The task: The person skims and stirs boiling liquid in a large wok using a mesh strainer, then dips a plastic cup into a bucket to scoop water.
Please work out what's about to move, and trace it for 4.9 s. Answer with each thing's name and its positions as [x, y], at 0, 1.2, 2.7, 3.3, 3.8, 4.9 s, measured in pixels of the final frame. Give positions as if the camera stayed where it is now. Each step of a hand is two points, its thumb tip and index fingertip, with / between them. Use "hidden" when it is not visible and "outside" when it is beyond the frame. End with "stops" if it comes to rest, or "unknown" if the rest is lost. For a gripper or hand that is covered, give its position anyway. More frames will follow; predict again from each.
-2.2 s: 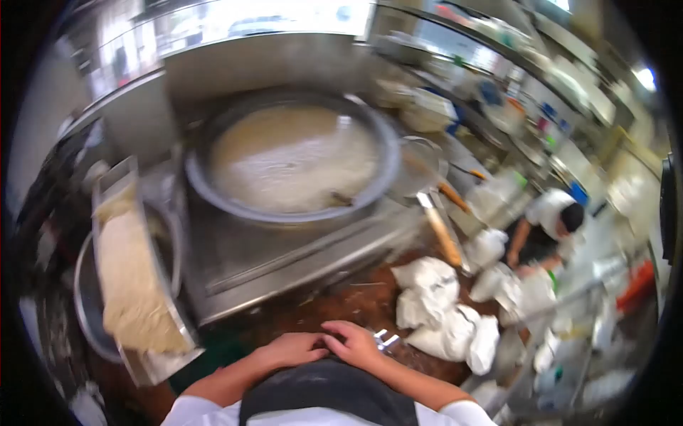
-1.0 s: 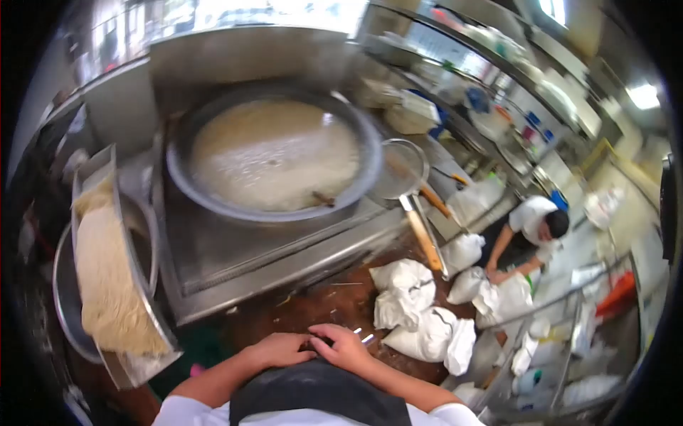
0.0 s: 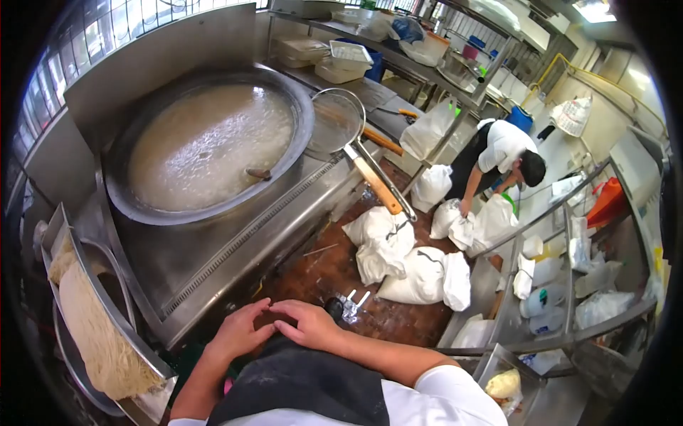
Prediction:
left hand: [274, 330]/[268, 301] [299, 343]/[296, 321] [270, 348]/[260, 314] [247, 338]/[233, 304] [258, 350]/[249, 320] [263, 345]/[252, 313]
right hand: [279, 325]/[273, 308] [294, 329]/[290, 315] [282, 335]/[276, 308] [276, 334]/[271, 303] [272, 342]/[261, 316] [277, 332]/[270, 306]

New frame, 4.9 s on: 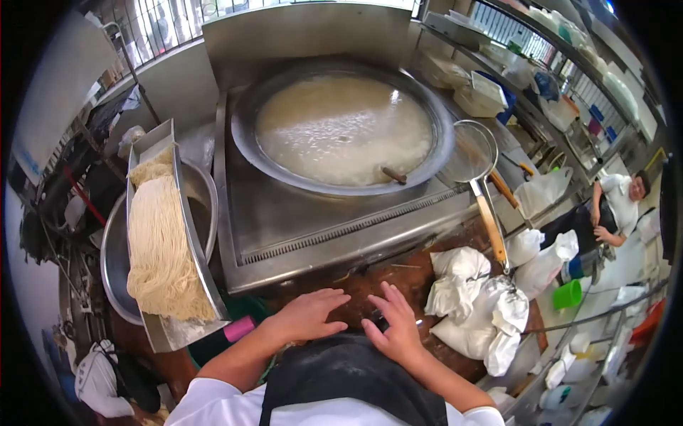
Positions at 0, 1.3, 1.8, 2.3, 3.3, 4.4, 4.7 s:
left hand: [344, 330]/[347, 297] [347, 335]/[353, 307] [348, 339]/[354, 313] [359, 342]/[367, 314] [351, 346]/[355, 319] [346, 319]/[336, 274] [344, 324]/[334, 280]
right hand: [366, 323]/[373, 298] [363, 320]/[368, 296] [361, 323]/[364, 299] [372, 324]/[378, 301] [361, 326]/[365, 301] [363, 323]/[388, 284] [357, 325]/[381, 283]

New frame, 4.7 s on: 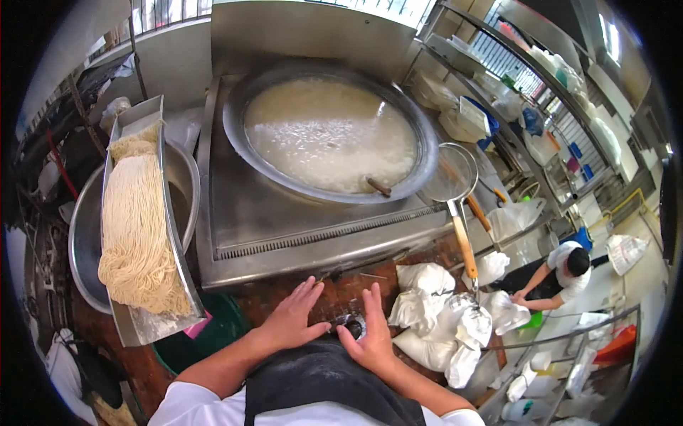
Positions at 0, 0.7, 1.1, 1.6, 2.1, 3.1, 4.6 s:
left hand: [327, 328]/[319, 284] [334, 324]/[330, 280] [336, 322]/[333, 279] [325, 311]/[320, 269] [320, 321]/[319, 284] [321, 299]/[317, 260] [309, 313]/[305, 273]
right hand: [342, 330]/[369, 290] [338, 325]/[353, 291] [339, 325]/[353, 292] [338, 323]/[356, 287] [328, 326]/[343, 291] [350, 312]/[363, 281] [353, 306]/[368, 268]

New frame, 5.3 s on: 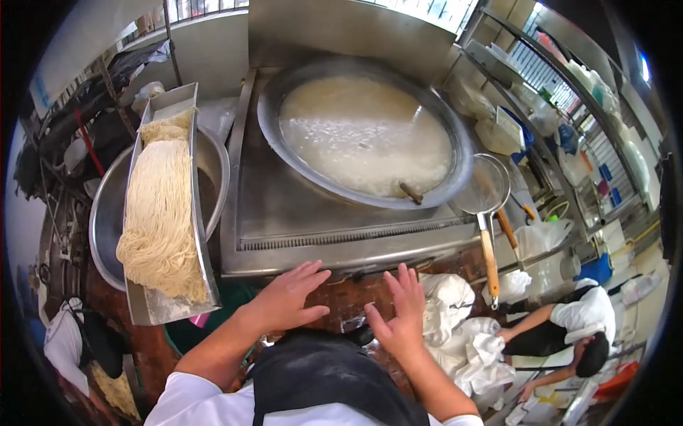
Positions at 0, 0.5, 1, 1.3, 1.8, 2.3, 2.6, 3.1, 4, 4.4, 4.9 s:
left hand: [325, 313]/[326, 272] [327, 316]/[329, 275] [326, 319]/[330, 279] [323, 321]/[326, 279] [322, 323]/[325, 283] [323, 327]/[326, 286] [322, 326]/[323, 287] [314, 324]/[315, 284] [321, 327]/[323, 288] unknown

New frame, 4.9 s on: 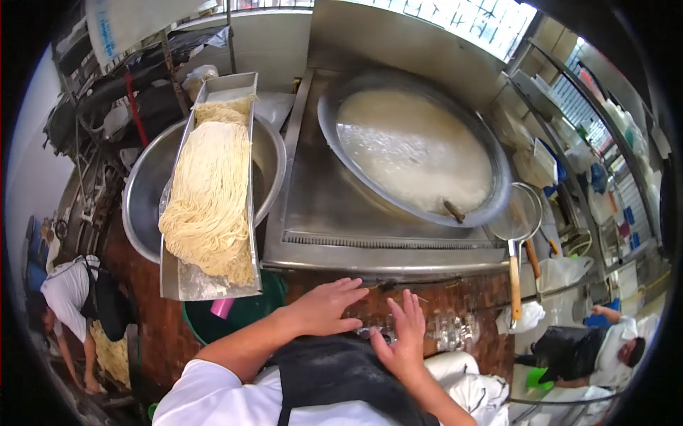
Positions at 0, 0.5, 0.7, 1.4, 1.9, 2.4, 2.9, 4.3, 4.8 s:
left hand: [357, 326]/[363, 290] [362, 329]/[373, 292] [361, 327]/[370, 290] [369, 327]/[382, 292] [355, 328]/[367, 293] [355, 330]/[363, 293] [356, 330]/[364, 295] [355, 324]/[363, 289] [373, 315]/[378, 280]
right hand: [373, 334]/[392, 302] [375, 335]/[394, 303] [374, 332]/[393, 300] [385, 334]/[405, 307] unknown

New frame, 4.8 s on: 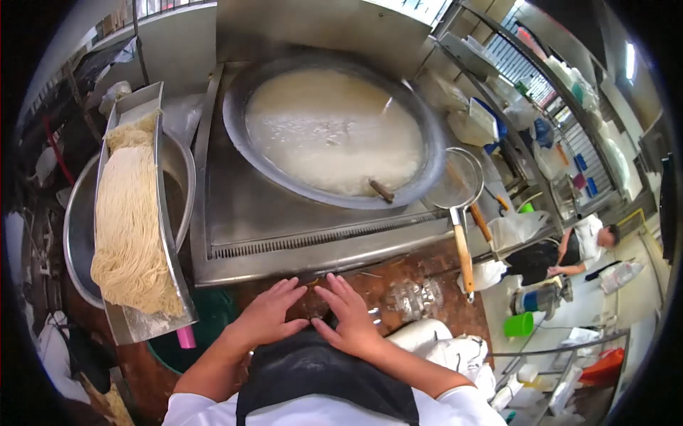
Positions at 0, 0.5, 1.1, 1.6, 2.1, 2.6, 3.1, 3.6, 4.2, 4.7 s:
mesh strainer with wooden handle: [454, 189] [454, 189] [454, 186] [499, 152] [409, 118] [342, 130] [310, 148] [275, 175] [264, 186] [275, 199]
left hand: [305, 326]/[303, 287] [363, 279]/[349, 242] [387, 266]/[378, 232] [388, 268]/[377, 235] [354, 298]/[329, 271] [336, 309]/[312, 282] [324, 313]/[305, 283] [322, 317]/[308, 286] [312, 326]/[301, 296] [306, 331]/[298, 301]
right hand: [316, 320]/[320, 285] [443, 241]/[457, 224] [455, 257]/[456, 258] [478, 239]/[485, 232] [428, 168]/[429, 170] [394, 179]/[395, 183] [397, 231]/[388, 226] [363, 288]/[363, 285] [370, 295]/[369, 288] [378, 303]/[378, 295]

